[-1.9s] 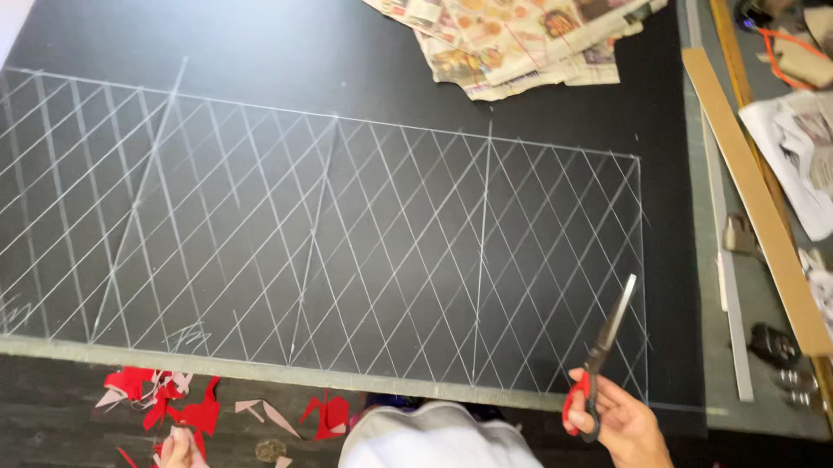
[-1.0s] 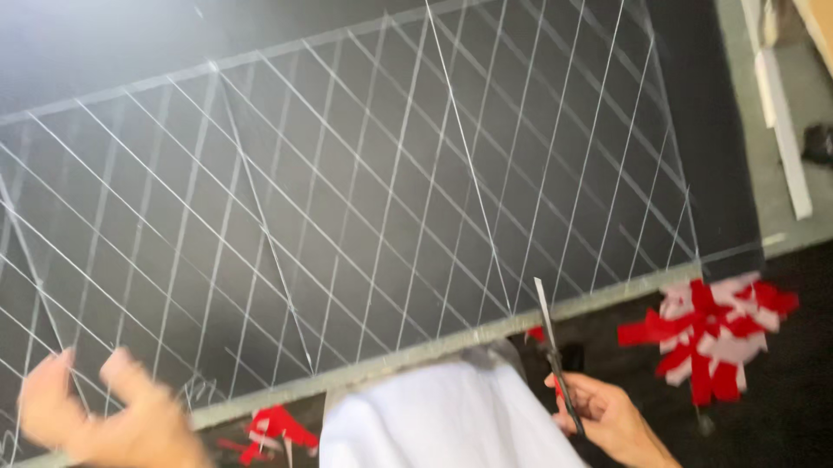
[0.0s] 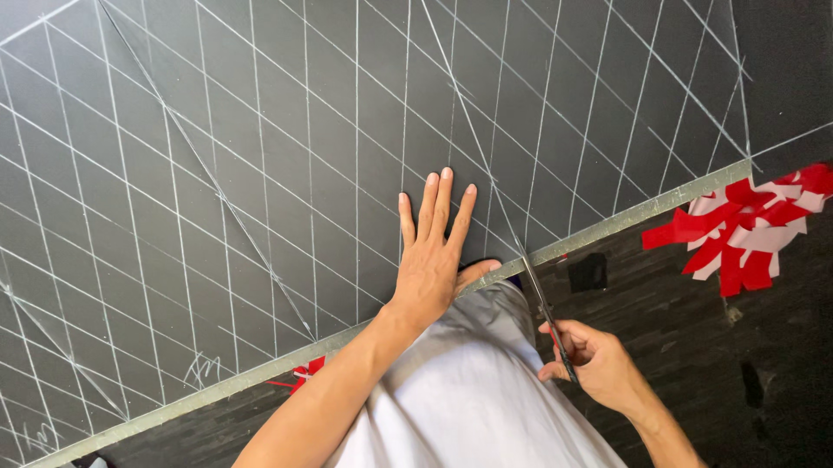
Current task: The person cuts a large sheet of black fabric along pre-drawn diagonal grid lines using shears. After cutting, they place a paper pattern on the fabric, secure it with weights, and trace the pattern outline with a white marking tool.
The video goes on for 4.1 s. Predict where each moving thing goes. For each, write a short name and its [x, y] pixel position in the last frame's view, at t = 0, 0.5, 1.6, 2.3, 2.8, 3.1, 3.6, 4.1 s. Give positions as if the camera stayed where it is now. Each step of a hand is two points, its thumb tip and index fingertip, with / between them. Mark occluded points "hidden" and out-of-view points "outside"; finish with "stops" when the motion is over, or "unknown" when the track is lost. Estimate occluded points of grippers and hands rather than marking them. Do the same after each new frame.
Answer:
red and black handled shears: [547, 315] [540, 313] [518, 273] [498, 221] [484, 192] [478, 155] [468, 107] [456, 61]
left hand: [499, 267]/[469, 186] [492, 266]/[463, 187] [489, 273]/[463, 192] stops
right hand: [544, 369]/[541, 333] [535, 373]/[539, 344] [506, 331]/[513, 304] [482, 274]/[491, 257] [467, 239]/[477, 225] [463, 201]/[472, 189] [449, 149]/[462, 144] [437, 107]/[451, 104]

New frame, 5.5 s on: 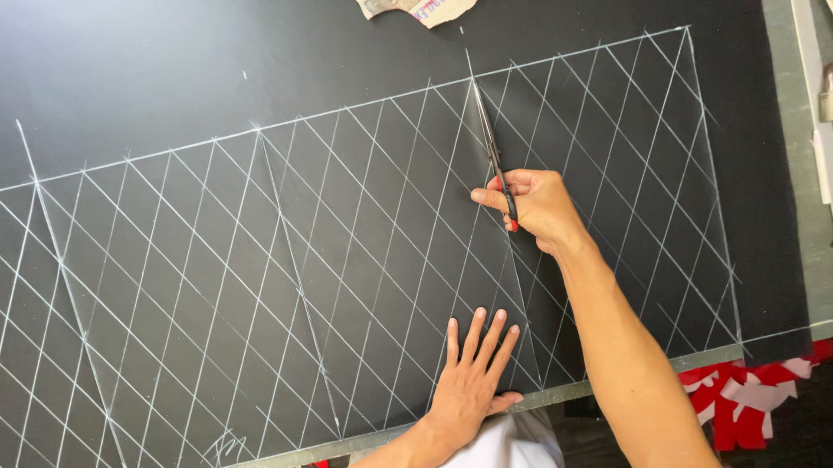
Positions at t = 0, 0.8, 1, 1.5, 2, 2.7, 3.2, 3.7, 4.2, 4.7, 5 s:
red and black handled shears: [496, 159] [770, 69] [801, 51] outside outside outside outside outside outside outside outside
left hand: [521, 401]/[513, 326] [581, 223]/[570, 189] [703, 96]/[700, 50] [759, 42]/outside [704, 45]/outside [750, 29]/outside [749, 30]/outside [748, 34]/outside [748, 37]/outside stops
right hand: [476, 196]/[487, 195] [739, 115]/[732, 115] [793, 97]/[778, 100] outside/[832, 30] outside outside outside outside outside outside outside

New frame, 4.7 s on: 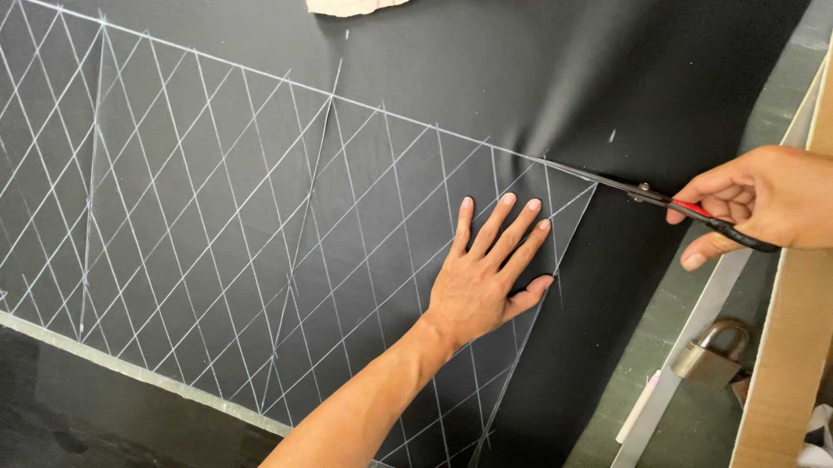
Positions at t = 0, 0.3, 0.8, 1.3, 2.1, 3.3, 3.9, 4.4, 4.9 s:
red and black handled shears: [651, 196] [615, 183] [584, 174] [541, 160] [464, 135] [481, 138] [468, 137] [447, 127] [395, 107]
left hand: [549, 281]/[546, 223] [548, 280]/[544, 222] [548, 285]/[544, 224] [551, 283]/[545, 221] [560, 286]/[551, 222] [403, 214]/[374, 157] [412, 220]/[384, 163] stops
right hand: [680, 265]/[677, 224] [642, 251]/[646, 212] [611, 235]/[614, 200] [555, 220]/[565, 187] [484, 191]/[495, 162] [491, 192]/[505, 166] [479, 188]/[496, 157] [453, 178]/[472, 150] [410, 160]/[422, 133]

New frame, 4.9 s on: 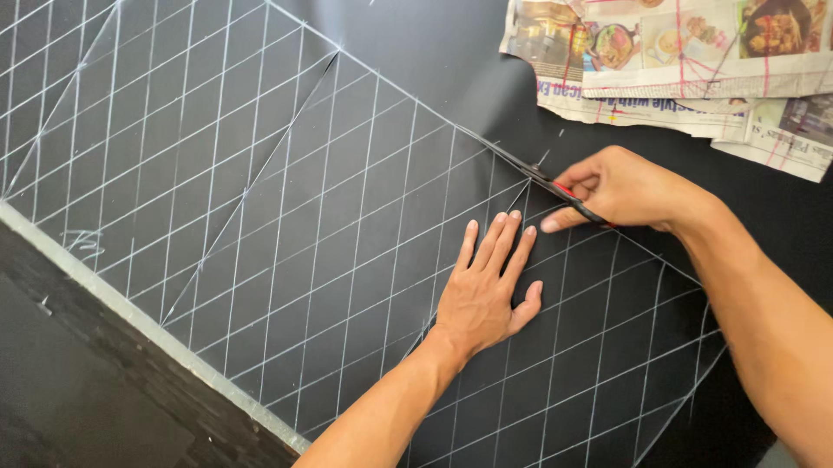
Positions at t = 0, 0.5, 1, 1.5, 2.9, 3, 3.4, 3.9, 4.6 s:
red and black handled shears: [538, 177] [494, 148] [461, 122] [430, 102] [395, 126] [382, 123] [354, 112] [327, 102] [273, 98]
left hand: [537, 283]/[528, 226] [537, 282]/[522, 217] [547, 281]/[534, 217] [546, 285]/[534, 225] [306, 200]/[294, 139] [306, 202]/[294, 141] [306, 206]/[295, 145] [308, 213]/[296, 151] [316, 238]/[305, 176]
right hand: [547, 230]/[549, 204] [507, 200]/[517, 178] [469, 172]/[484, 156] [427, 149]/[444, 136] [397, 174]/[418, 156] [387, 171]/[407, 155] [362, 162]/[382, 145] [335, 150]/[356, 132] [283, 146]/[310, 122]

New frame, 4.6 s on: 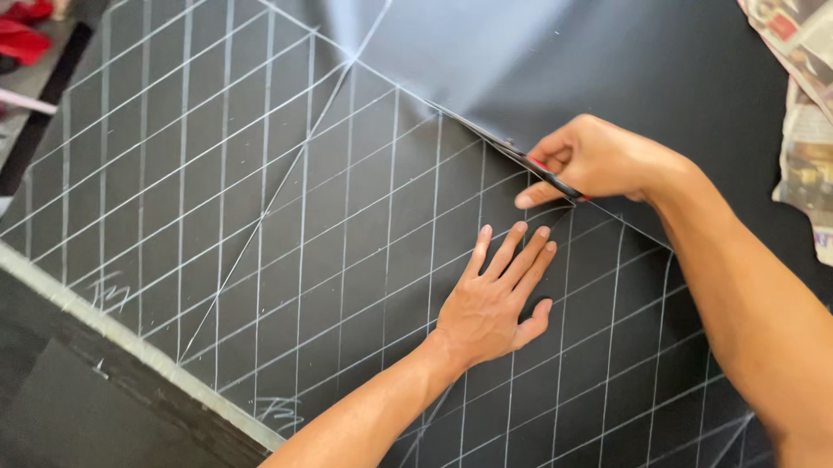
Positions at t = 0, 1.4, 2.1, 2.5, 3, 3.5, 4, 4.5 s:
red and black handled shears: [514, 155] [424, 201] [366, 183] [328, 169] [262, 150] [158, 133] [56, 101] outside
left hand: [547, 305]/[551, 244] [383, 290]/[343, 236] [383, 293]/[346, 238] [382, 295]/[345, 239] [385, 296]/[345, 242] [378, 299]/[335, 245] [387, 307]/[343, 247] [384, 312]/[348, 251]
right hand: [529, 210]/[539, 180] [469, 250]/[474, 225] [421, 243]/[434, 220] [396, 231]/[415, 207] [348, 212]/[368, 193] [282, 197]/[309, 178] [225, 173]/[262, 151] [186, 146]/[223, 115]

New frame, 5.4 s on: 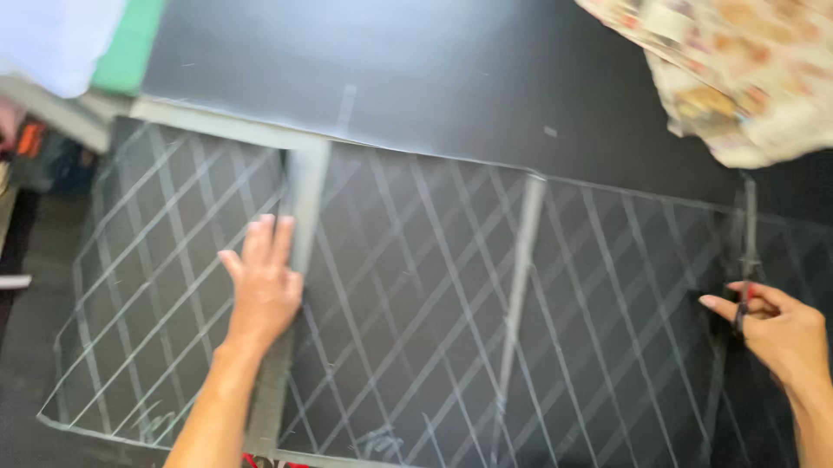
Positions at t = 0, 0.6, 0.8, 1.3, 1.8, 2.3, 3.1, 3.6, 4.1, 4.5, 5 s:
red and black handled shears: [748, 257] outside outside outside stops
black diamond-grid fabric panel with chalk initials: [176, 286] [300, 256] [319, 239] [375, 256] [542, 287] [544, 305] [736, 363] [713, 339] [726, 372] [711, 368] outside
black diamond-grid fabric panel with chalk initials: [404, 312] [404, 312] [404, 312] [393, 267] [511, 285] [522, 300] [703, 352] [684, 327] [697, 357] [683, 357] outside
black diamond-grid fabric panel: [618, 331] [618, 331] [618, 331] [618, 331] [618, 331] [572, 358] outside [822, 400] outside outside outside
black diamond-grid fabric panel: [787, 351] [787, 351] [787, 351] [787, 351] [787, 351] [787, 351] [787, 351] [787, 351] [774, 383] [750, 385] outside
left hand: [288, 272]/[282, 220] [415, 235]/[410, 188] [449, 233]/[435, 188] [475, 233]/[478, 180] [466, 268]/[447, 226] [471, 292]/[444, 259] [639, 331]/[621, 293] [643, 347]/[623, 307] [657, 366]/[641, 322] [660, 357]/[648, 310] outside
right hand: [704, 298]/[728, 291] [804, 423]/outside [815, 428]/outside [688, 391]/[702, 374] [615, 353]/[622, 345] [590, 354]/[608, 339] [820, 408]/[824, 383] [780, 400]/[789, 390] [788, 410]/[803, 394] [769, 399]/[783, 386] outside/[816, 462]

